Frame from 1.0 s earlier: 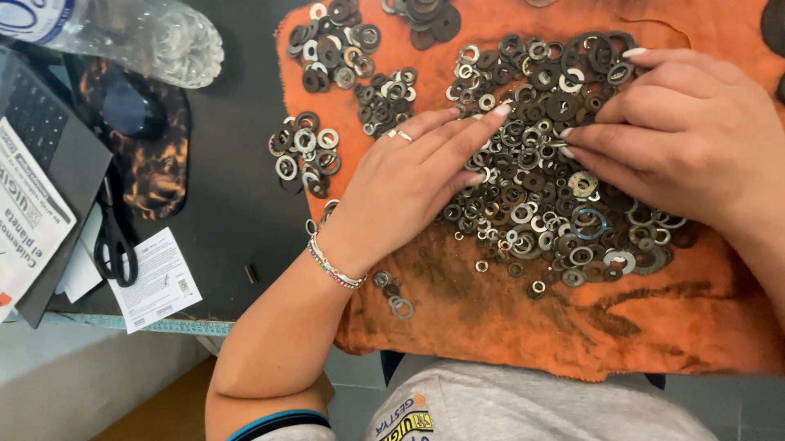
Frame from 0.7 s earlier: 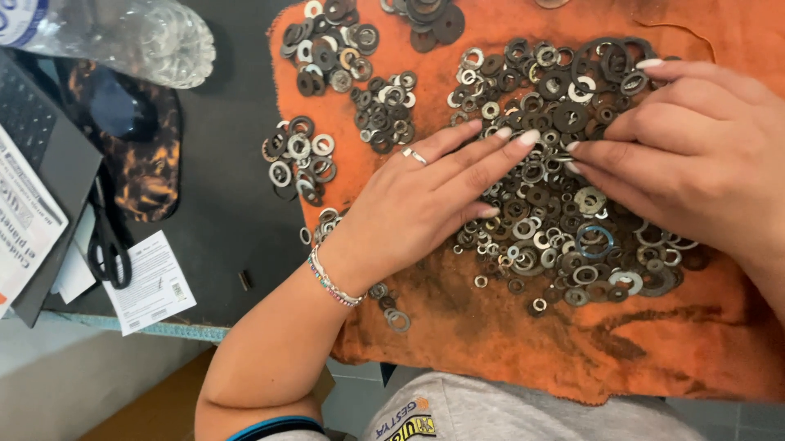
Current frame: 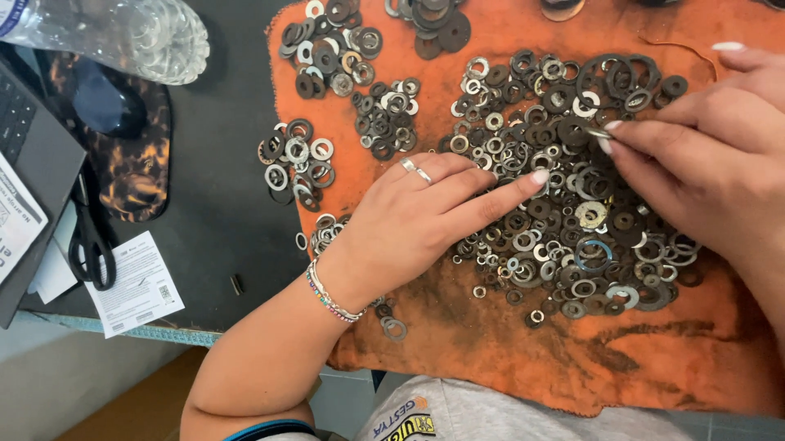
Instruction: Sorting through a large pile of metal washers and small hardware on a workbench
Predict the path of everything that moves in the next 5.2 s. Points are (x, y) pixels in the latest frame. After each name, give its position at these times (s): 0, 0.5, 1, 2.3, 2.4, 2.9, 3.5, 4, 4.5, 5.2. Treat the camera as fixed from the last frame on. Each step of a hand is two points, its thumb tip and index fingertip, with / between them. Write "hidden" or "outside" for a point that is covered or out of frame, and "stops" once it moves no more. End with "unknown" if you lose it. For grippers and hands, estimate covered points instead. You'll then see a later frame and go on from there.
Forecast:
small stack of silver washers: (599, 134) hidden hidden (575, 173) (576, 173) (565, 189) (566, 195) (569, 195) (568, 198) (568, 191)
left hand: (474, 182)/(533, 174) (508, 229)/(540, 185) (498, 223)/(556, 228) (470, 214)/(507, 189) (471, 208)/(504, 177) (481, 216)/(525, 198) (470, 208)/(535, 191) (471, 202)/(539, 185) (476, 207)/(520, 161) (341, 112)/(282, 19)
right hand: (601, 133)/(612, 128) (569, 229)/(575, 220) (572, 195)/(583, 188) (583, 178)/(595, 173) (581, 177)/(597, 171) (579, 194)/(599, 188) (579, 204)/(592, 197) (580, 204)/(590, 197) (579, 205)/(588, 200) (580, 208)/(591, 195)

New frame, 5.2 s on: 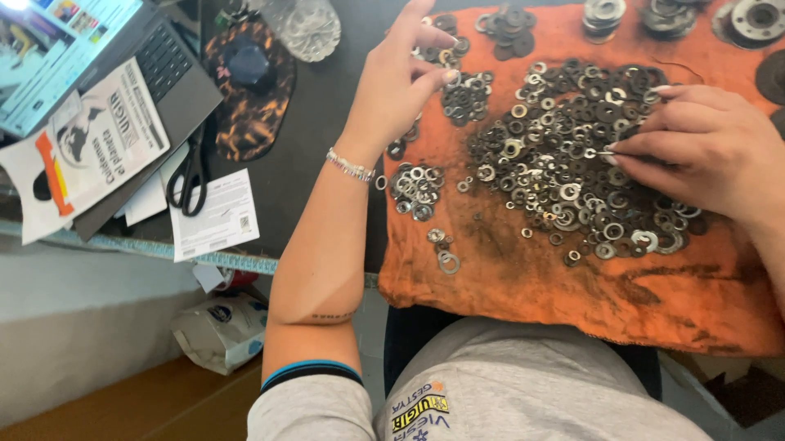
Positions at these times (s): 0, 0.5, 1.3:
small brass-colored washer: (448, 58) (426, 54) hidden
left hand: (449, 69)/outside (431, 63)/(434, 6) (396, 42)/outside
right hand: (614, 167)/(623, 155) (615, 152)/(625, 145) (613, 150)/(623, 143)

